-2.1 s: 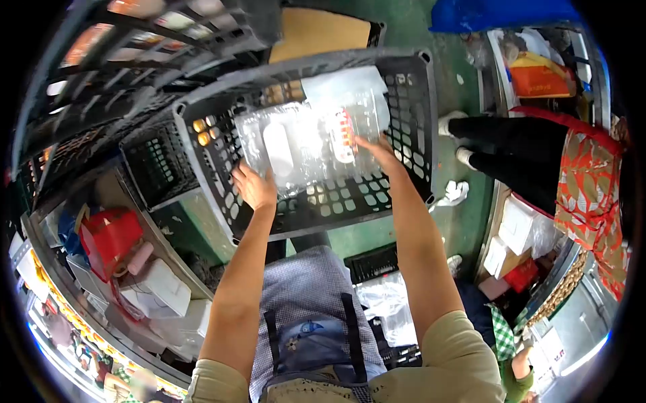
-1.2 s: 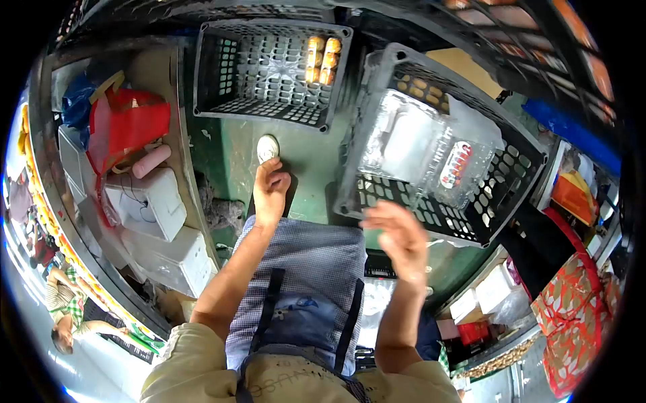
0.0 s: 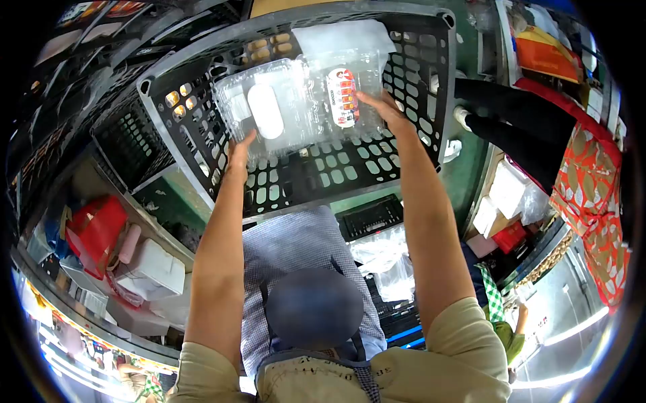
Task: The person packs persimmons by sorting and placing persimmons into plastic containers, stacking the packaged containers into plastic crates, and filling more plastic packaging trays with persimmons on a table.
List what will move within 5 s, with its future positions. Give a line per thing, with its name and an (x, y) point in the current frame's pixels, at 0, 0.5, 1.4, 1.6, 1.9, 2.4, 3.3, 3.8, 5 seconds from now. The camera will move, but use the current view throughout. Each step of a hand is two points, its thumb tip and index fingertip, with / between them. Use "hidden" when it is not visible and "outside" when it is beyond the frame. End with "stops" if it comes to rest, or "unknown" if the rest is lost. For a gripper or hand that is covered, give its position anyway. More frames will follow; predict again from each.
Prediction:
stack of clear plastic clamshell containers: (303, 103) (306, 100) (298, 263) (216, 338) (95, 361) hidden hidden hidden hidden
empty black plastic crate: (301, 113) (301, 113) (301, 113) (301, 113) (301, 113) (301, 113) (301, 113) (301, 113) (324, 311)
left hand: (255, 132)/(241, 135) (258, 128)/(251, 133) (238, 296)/(222, 270) (196, 344)/(190, 322) (121, 362)/(117, 349) unknown
right hand: (357, 96)/(372, 87) (366, 90)/(371, 84) (419, 210)/(403, 183) (339, 317)/(341, 237) (93, 364)/(85, 315) unknown

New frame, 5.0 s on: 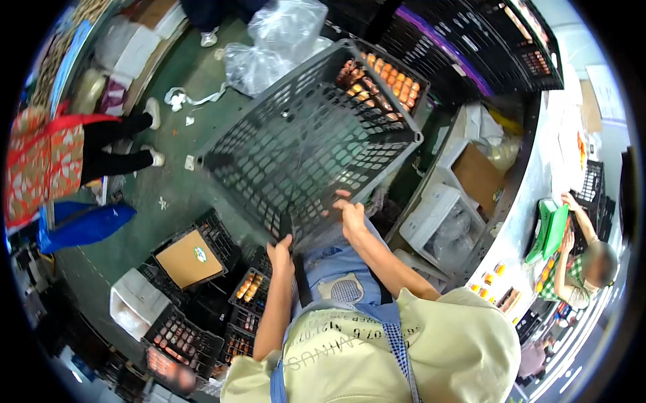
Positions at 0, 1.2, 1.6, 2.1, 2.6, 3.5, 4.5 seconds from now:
empty black plastic crate: (311, 146) (387, 61) (381, 62) (383, 66) (391, 67) (428, 89) (428, 89)
left hand: (290, 236)/(278, 227) (364, 65)/(338, 72) (361, 67)/(337, 75) (356, 73)/(334, 75) (356, 75)/(353, 73) (419, 117)/(426, 104) (443, 193)/(449, 194)
right hand: (336, 202)/(337, 191) (413, 93)/(407, 98) (411, 98)/(407, 98) (405, 101)/(399, 100) (403, 103)/(399, 103) (393, 165)/(388, 164) (379, 272)/(379, 269)

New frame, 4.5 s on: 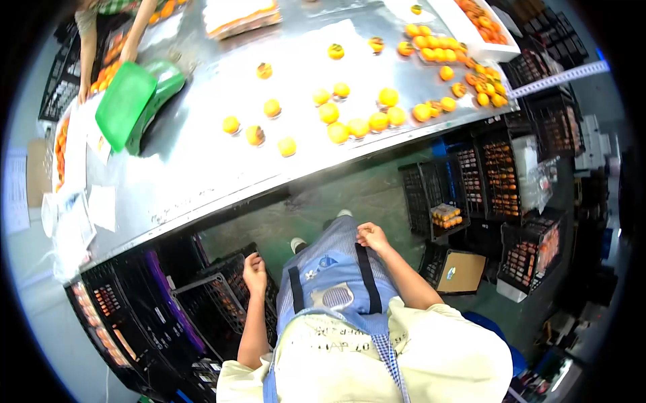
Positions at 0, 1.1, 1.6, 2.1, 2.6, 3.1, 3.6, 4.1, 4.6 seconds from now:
labelled clamshell packed with persimmons: hidden hidden hidden hidden (510, 114) (493, 118) (513, 107) (540, 150) (436, 92)
left hand: (262, 262)/(255, 255) (293, 152)/(277, 135) (287, 137)/(270, 125) (404, 48)/(403, 37) (559, 92)/(562, 74) (558, 79)/(553, 74) (558, 82)/(557, 79) (547, 104)/(533, 79) (414, 101)/(403, 91)
right hand: (360, 230)/(358, 228) (339, 116)/(333, 113) (356, 89)/(351, 86) (479, 104)/(477, 102) (510, 111)/(507, 112) (488, 99)/(484, 104) (516, 106)/(511, 109) (550, 178)/(545, 166) (489, 95)/(460, 90)

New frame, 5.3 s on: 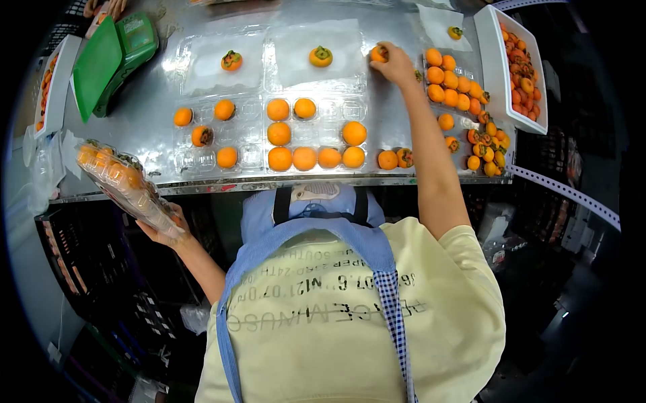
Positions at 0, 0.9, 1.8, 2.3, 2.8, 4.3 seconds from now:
labelled clamshell packed with persimmons: (129, 187) (146, 144) (239, 119) (358, 136) (372, 133) (383, 109)
open clear tray of persimmons: (318, 101) (315, 102) (272, 106) stops
persimmon with dark calyx: (380, 54) (392, 44) stops
orange persimmon: (388, 159) (388, 159) (395, 161) (424, 152) stops
left hand: (138, 225)/(140, 199) (144, 180)/(155, 159) (203, 144)/(215, 128) (333, 140)/(326, 129) (361, 133)/(352, 128) (395, 179)/(383, 170)
right hand: (373, 63)/(379, 44) (363, 104)/(361, 100) (390, 163)/(396, 147) (419, 122)/(426, 108) (418, 100)/(420, 83) (386, 117)/(382, 94)

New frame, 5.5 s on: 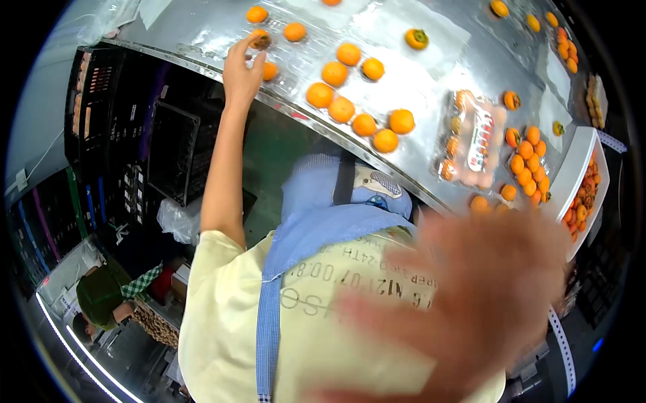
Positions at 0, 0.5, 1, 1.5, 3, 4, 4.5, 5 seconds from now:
persimmon with brown calyx: (259, 39) (257, 34) (248, 57) (275, 65) (325, 67) (333, 64) (333, 61) (333, 67)
orange persimmon: (295, 32) (293, 33) (296, 32) (295, 54) (423, 91) (394, 80) stops
left hand: (265, 55)/(259, 38) (245, 30)/(249, 21) (233, 32)/(244, 37) (286, 58)/(289, 33) (309, 42)/(336, 41) (314, 41)/(341, 52) (318, 51)/(343, 49) (334, 79)/(344, 46)
right hand: (393, 213)/(359, 191) (291, 34)/(292, 23) (285, 31)/(287, 20) (289, 43)/(295, 40) (424, 81)/(424, 71) (364, 78)/(386, 52) (331, 69)/(341, 47) (334, 80)/(338, 48)

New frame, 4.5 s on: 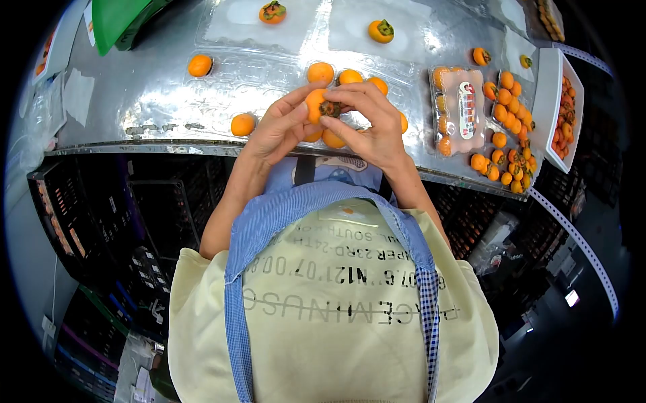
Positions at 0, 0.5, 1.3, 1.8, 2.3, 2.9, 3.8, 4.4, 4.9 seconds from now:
persimmon with brown calyx: (322, 105) (324, 110) (404, 97) (398, 98) hidden hidden hidden (399, 99) (399, 99)
orange persimmon: (242, 124) (242, 124) (243, 124) (243, 124) (244, 120) (187, 103) hidden hidden (198, 97)
reddish persimmon with green calyx: (273, 13) (273, 13) (273, 13) (273, 13) (273, 13) (273, 13) (324, 44) (353, 107) (342, 108)
left hand: (306, 104)/(324, 85) (333, 127)/(325, 82) (269, 92)/(267, 80) (241, 124)/(229, 105) (248, 129)/(236, 112) (162, 96)/(176, 93) (205, 63)/(188, 57) (206, 63)/(193, 63) (175, 76)/(194, 64)
right hand: (329, 121)/(332, 94) (332, 127)/(328, 95) (398, 106)/(410, 88) (403, 98)/(409, 82) (365, 98)/(364, 90) (323, 65)/(317, 57) (325, 51)/(315, 29) (352, 121)/(360, 94) (343, 120)/(346, 97)

